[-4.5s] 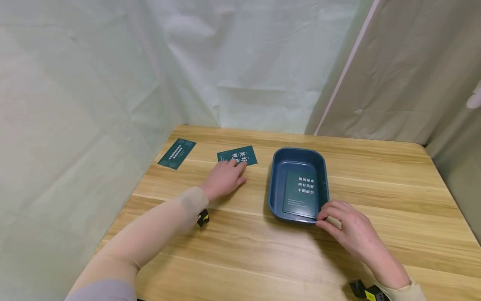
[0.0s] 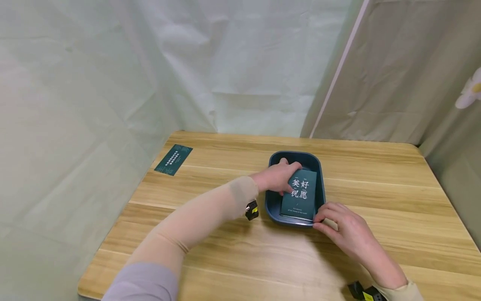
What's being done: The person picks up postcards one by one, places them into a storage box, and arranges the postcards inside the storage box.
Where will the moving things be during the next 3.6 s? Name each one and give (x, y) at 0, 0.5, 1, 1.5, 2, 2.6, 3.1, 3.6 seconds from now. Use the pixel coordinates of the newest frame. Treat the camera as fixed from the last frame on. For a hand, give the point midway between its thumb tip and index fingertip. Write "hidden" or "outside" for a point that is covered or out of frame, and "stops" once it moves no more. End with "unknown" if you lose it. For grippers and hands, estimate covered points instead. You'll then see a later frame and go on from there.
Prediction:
left hand: (291, 181) (288, 182) (286, 183) (284, 187) (284, 187) (286, 186) (282, 162) (244, 149)

